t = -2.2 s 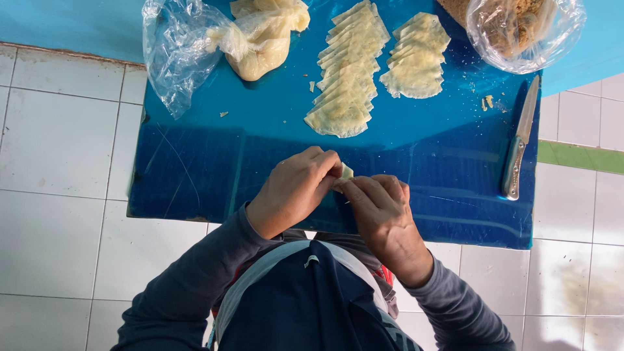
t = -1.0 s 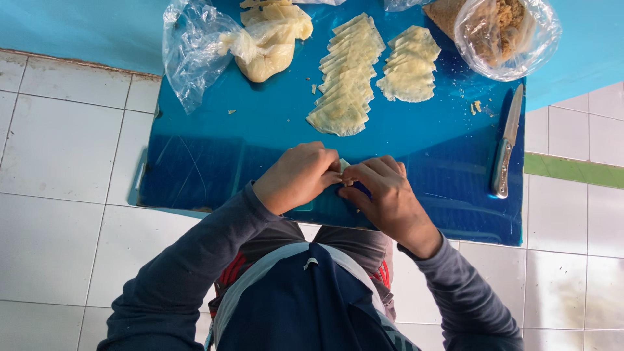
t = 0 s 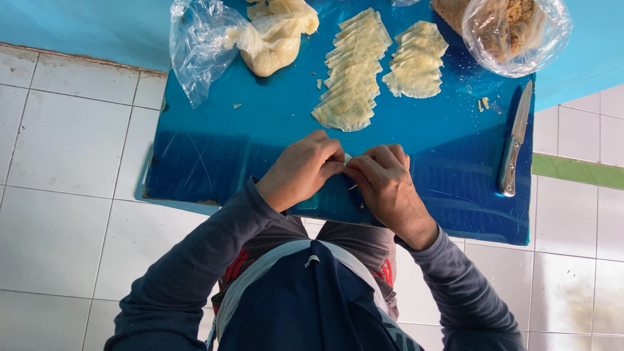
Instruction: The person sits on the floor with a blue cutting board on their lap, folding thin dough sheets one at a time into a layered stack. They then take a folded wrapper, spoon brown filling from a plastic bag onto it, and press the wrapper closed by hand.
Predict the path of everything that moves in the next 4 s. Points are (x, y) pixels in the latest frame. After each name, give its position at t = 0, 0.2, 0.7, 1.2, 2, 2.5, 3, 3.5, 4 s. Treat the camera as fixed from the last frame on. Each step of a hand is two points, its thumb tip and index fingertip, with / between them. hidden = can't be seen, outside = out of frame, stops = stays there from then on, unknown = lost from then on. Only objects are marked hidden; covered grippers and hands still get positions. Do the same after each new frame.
small rolled dough wrapper: (347, 162) (346, 159) (345, 159) (342, 151) (350, 150) (353, 171) (364, 237) hidden hidden
left hand: (344, 169)/(337, 159) (345, 163)/(336, 157) (341, 166)/(336, 157) (338, 154)/(337, 149) (344, 164)/(342, 147) (346, 183)/(351, 156) (343, 243)/(351, 206) (318, 238)/(317, 217) (311, 191)/(309, 173)
right hand: (349, 171)/(350, 164) (351, 171)/(350, 161) (353, 166)/(351, 157) (365, 173)/(351, 141) (352, 159)/(355, 142) (355, 185)/(368, 168) (369, 250)/(378, 234) (333, 213)/(331, 208) (392, 308)/(378, 285)

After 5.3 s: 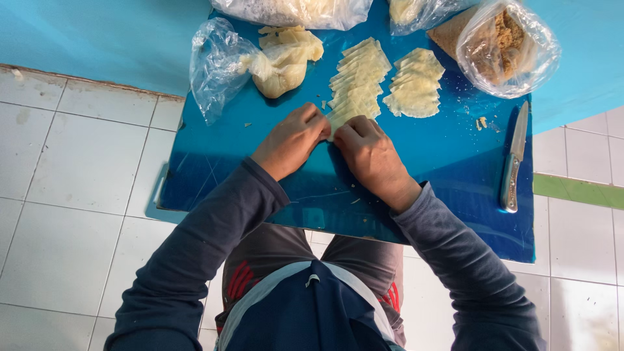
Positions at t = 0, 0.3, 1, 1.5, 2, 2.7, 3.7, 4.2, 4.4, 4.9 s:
thin fan-shaped dough wrapper: (337, 127) (346, 120) (366, 159) (368, 163) (368, 164) (368, 163) (362, 165) stops
small clear plastic spoon: hidden hidden hidden hidden (520, 63) (518, 67) (457, 110) (381, 165) (377, 168) (376, 172)
left hand: (325, 134)/(323, 131) (328, 126)/(327, 112) (351, 150)/(352, 140) (349, 164)/(348, 150) (349, 164)/(348, 153) (349, 164)/(346, 155) (342, 165)/(339, 156) stops
right hand: (335, 140)/(337, 131) (361, 118)/(362, 118) (370, 182)/(364, 168) (514, 111)/(517, 110) (533, 69)/(533, 64) (545, 58)/(536, 56) (491, 132)/(480, 125) (406, 177)/(402, 167) (401, 183)/(396, 171) (401, 192)/(393, 179)

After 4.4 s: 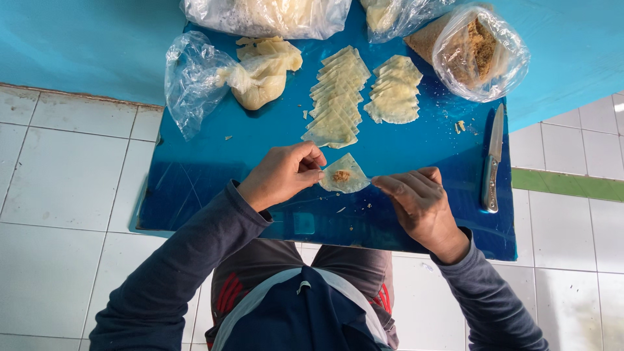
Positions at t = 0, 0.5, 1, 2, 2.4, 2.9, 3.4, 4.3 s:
small clear plastic spoon: (359, 178) (358, 183) (369, 169) (485, 63) stops
left hand: (324, 175)/(321, 166) (322, 177)/(320, 168) (323, 177)/(321, 168) (329, 174)/(328, 166) (336, 179)/(340, 166) (340, 181)/(338, 170) (341, 188)/(345, 177) (342, 191)/(346, 177)
right hand: (384, 192)/(378, 181) (385, 200)/(376, 188) (400, 184)/(392, 181) (371, 190)/(369, 173) (367, 186)/(365, 173) (361, 184)/(359, 172) (351, 192)/(349, 178) (355, 188)/(354, 175)

